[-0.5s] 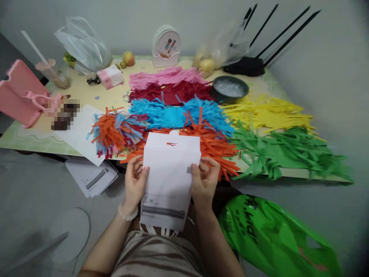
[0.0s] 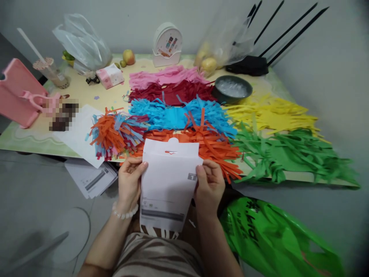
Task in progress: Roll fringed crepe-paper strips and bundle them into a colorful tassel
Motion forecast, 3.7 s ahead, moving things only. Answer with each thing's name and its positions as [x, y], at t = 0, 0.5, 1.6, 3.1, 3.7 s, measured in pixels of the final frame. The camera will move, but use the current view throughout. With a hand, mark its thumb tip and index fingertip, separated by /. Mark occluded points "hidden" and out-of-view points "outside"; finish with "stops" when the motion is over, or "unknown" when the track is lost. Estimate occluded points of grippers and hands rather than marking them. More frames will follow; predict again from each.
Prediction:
flat white cardboard package: [168, 187] [170, 187] [172, 193] [171, 200] [174, 198]
left hand: [147, 163]/[140, 163] [147, 163]/[141, 166] [149, 167]/[144, 167] [169, 170]/[168, 169] [172, 167]/[178, 167]
right hand: [197, 166]/[200, 165] [197, 167]/[201, 168] [200, 172]/[201, 168] [199, 176]/[188, 176] [198, 171]/[189, 170]

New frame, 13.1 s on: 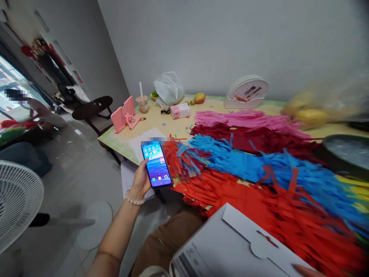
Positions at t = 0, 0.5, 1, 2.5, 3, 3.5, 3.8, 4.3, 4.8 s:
flat white cardboard package: hidden hidden [241, 250] [200, 234] [198, 237] [201, 242] [202, 243] [202, 243] [195, 239]
black smartphone: [156, 162] [138, 149] [133, 145] [137, 145] stops
left hand: [150, 159]/[157, 157] [135, 142]/[139, 145] [133, 135]/[133, 141] [210, 210]/[203, 205] [211, 214]/[205, 217] [213, 219]/[207, 226] [212, 220]/[204, 225] [213, 220]/[206, 223] [213, 219]/[203, 223]

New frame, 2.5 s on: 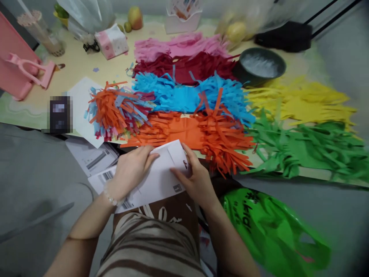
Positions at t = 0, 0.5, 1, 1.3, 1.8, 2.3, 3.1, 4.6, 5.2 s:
flat white cardboard package: [151, 178] [149, 182] [151, 185] [152, 186] [152, 185] [144, 187] [52, 184] [59, 185] [54, 183]
left hand: [156, 155]/[151, 153] [156, 159]/[153, 163] [158, 163]/[156, 169] [157, 163]/[154, 170] [158, 163]/[155, 167] [156, 163]/[150, 170] [92, 153]/[93, 158] [94, 154]/[95, 162] [86, 152]/[87, 159]
right hand: [174, 166]/[180, 145] [174, 172]/[171, 161] [173, 176]/[168, 171] [175, 177]/[166, 174] [174, 177]/[171, 176] [164, 177]/[165, 187] [92, 133]/[89, 132] [93, 142]/[82, 138] [89, 139]/[78, 137]

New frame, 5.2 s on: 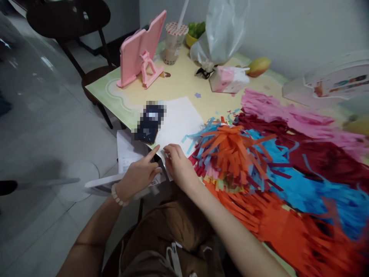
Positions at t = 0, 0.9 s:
right hand: [170, 157]/[161, 148] [176, 155]/[177, 145]

